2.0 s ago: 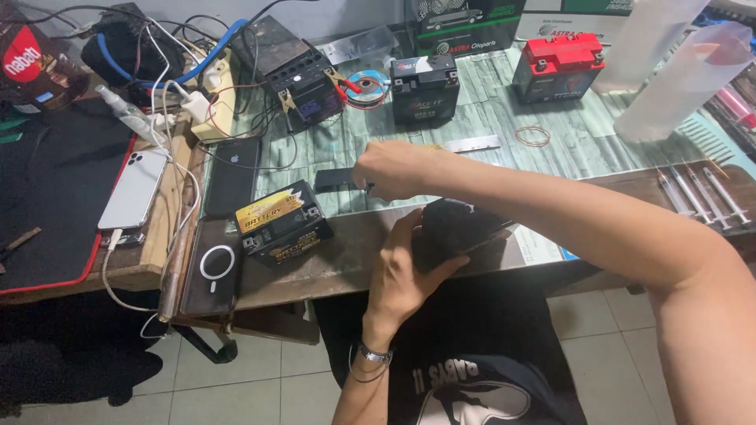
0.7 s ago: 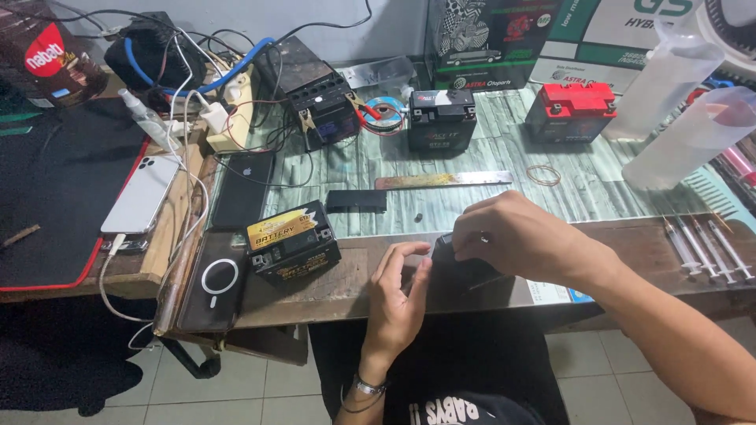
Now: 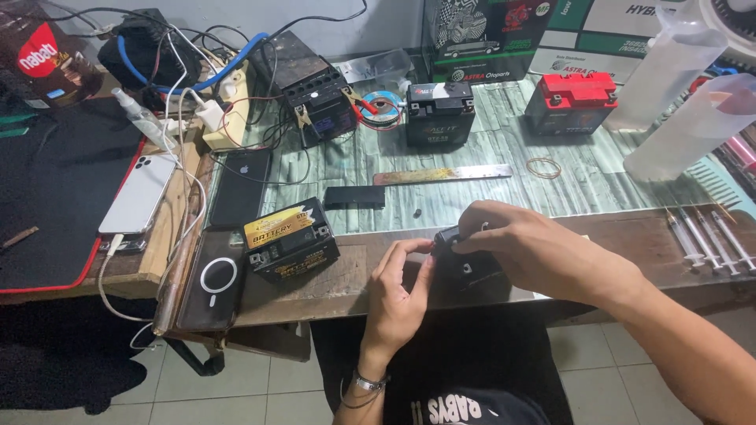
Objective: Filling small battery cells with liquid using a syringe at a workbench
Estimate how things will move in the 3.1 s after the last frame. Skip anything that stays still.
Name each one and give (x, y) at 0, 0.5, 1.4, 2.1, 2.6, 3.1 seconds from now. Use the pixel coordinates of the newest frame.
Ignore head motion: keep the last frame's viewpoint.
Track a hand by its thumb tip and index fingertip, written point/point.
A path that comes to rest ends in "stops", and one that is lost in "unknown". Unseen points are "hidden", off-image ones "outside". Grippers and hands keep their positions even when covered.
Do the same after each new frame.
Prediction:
black motorcycle battery: (469, 263) (469, 263) (463, 259) (484, 248) (497, 249) (567, 258)
left hand: (434, 259)/(432, 245) (400, 252)/(405, 244) (464, 285)/(431, 241) (463, 291)/(430, 240) (476, 292)/(443, 235) (560, 303)/(501, 229)
right hand: (486, 242)/(457, 252) (427, 206)/(415, 205) (463, 239)/(461, 244) (513, 264)/(494, 200) (525, 280)/(511, 210) (566, 290)/(580, 218)

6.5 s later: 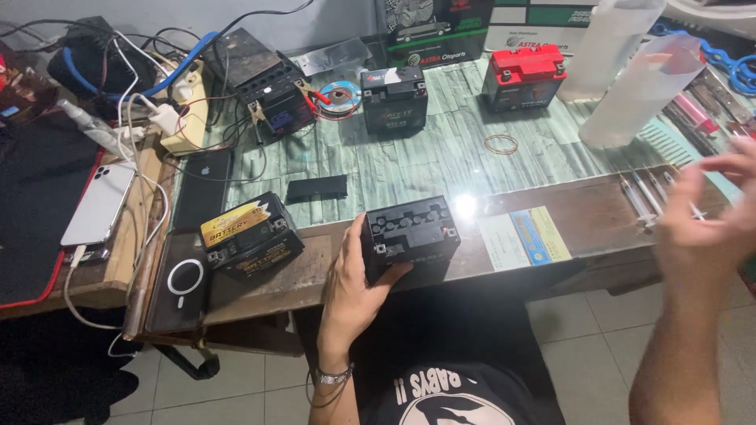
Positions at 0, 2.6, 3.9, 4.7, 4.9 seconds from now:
left hand: (409, 266)/(361, 213) (408, 258)/(359, 205) (403, 266)/(357, 210) (386, 263)/(351, 208) (386, 263)/(356, 213)

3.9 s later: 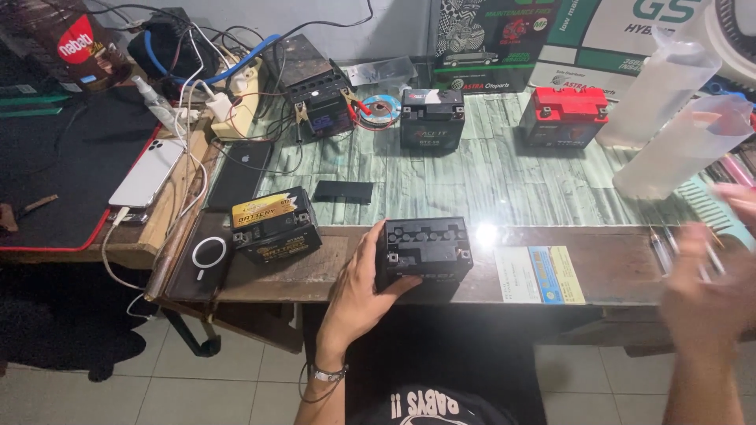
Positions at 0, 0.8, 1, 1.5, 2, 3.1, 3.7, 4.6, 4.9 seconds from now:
black motorcycle battery: (425, 255) (381, 240) (379, 239) (378, 246) (379, 235) (403, 232) (412, 232) (441, 238) (469, 228)
black battery cover strip: (343, 191) (337, 187) (341, 188) (365, 155) (419, 226) (422, 228) (423, 228) (439, 224) (469, 205)
left hand: (418, 284)/(382, 222) (402, 278)/(377, 218) (402, 278)/(381, 224) (401, 279)/(379, 223) (406, 283)/(369, 214) (402, 279)/(401, 236) (403, 277)/(390, 226) (418, 280)/(401, 209) (438, 256)/(433, 190)
right hand: (695, 216)/(724, 187) (353, 202)/(365, 187) (360, 199)/(357, 183) (385, 176)/(378, 155) (448, 249)/(431, 233) (444, 284)/(451, 232) (446, 278)/(469, 218) (447, 276)/(482, 210) (491, 262)/(548, 201)

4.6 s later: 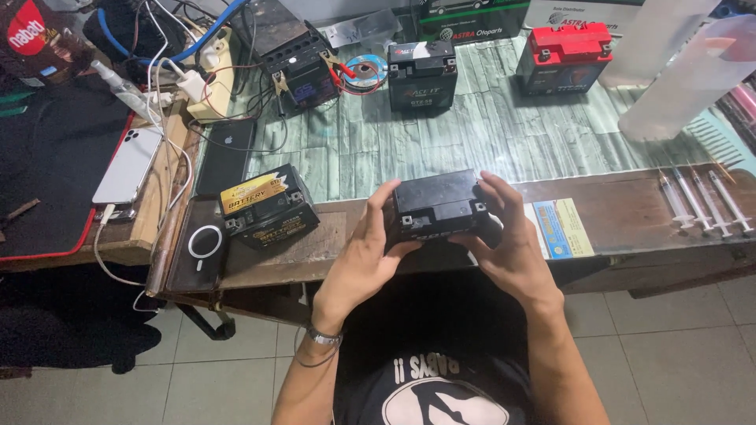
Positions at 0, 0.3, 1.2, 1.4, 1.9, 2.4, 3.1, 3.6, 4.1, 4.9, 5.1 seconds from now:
black motorcycle battery: (438, 208) (467, 184) (469, 166) stops
black battery cover strip: (436, 190) (466, 164) (472, 150) stops
red alligator clamp: (338, 70) (338, 70) (338, 70) (338, 70) (326, 65) (325, 62) (336, 51) (323, 48) (329, 3) (331, 25) (339, 35)
black alligator clamp: (281, 86) (281, 86) (281, 86) (281, 86) (265, 77) (270, 79) (250, 87) (225, 108) (231, 108) (238, 108) (246, 113)
left hand: (419, 250)/(395, 179) (438, 223)/(427, 154) (450, 217)/(404, 143) (337, 133)/(305, 148) (293, 86)/(270, 84) (280, 93)/(277, 88) (272, 88)/(243, 90) (248, 103)/(217, 102) (216, 65)/(172, 87) (256, 98)/(233, 92) (261, 107)/(240, 103)
right hand: (449, 243)/(481, 170) (494, 223)/(550, 154) (386, 101)/(384, 72) (352, 72)/(378, 66) (316, 86)/(346, 52) (333, 71)/(335, 61) (339, 63)/(356, 53) (338, 59)/(346, 59) outside/(338, 12) (344, 38)/(347, 26) (341, 48)/(354, 40)

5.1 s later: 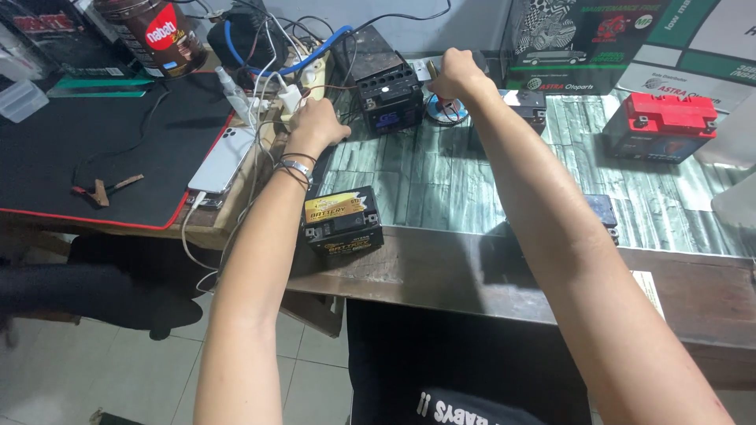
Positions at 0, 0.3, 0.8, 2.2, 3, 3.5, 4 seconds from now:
black iPhone: (303, 173) (303, 173) (303, 173) (309, 165) (262, 195) (95, 182) (156, 156)
red alligator clamp: (435, 76) (434, 97) hidden (445, 95) stops
black alligator clamp: (333, 133) (337, 132) (341, 146) stops
left hand: (349, 130)/(329, 124) (353, 126)/(332, 130) (290, 112)/(301, 118) (308, 184)/(288, 174) (260, 232)/(246, 229) (116, 213)/(78, 227) (160, 171)/(119, 179)
right hand: (433, 88)/(447, 82) (444, 83)/(445, 88) (440, 82)/(434, 63) (564, 272)/(646, 218) (574, 284)/(645, 234) (567, 281)/(634, 236) (562, 275)/(629, 229)

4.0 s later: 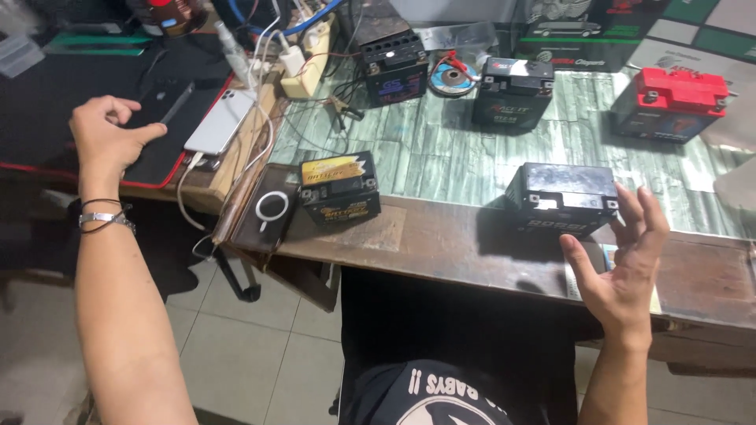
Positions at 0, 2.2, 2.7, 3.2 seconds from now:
black iPhone: (159, 109) (182, 116) stops
left hand: (163, 127)/(122, 131) (455, 220)/(441, 218) (451, 219)/(438, 220) (452, 223)/(442, 225)

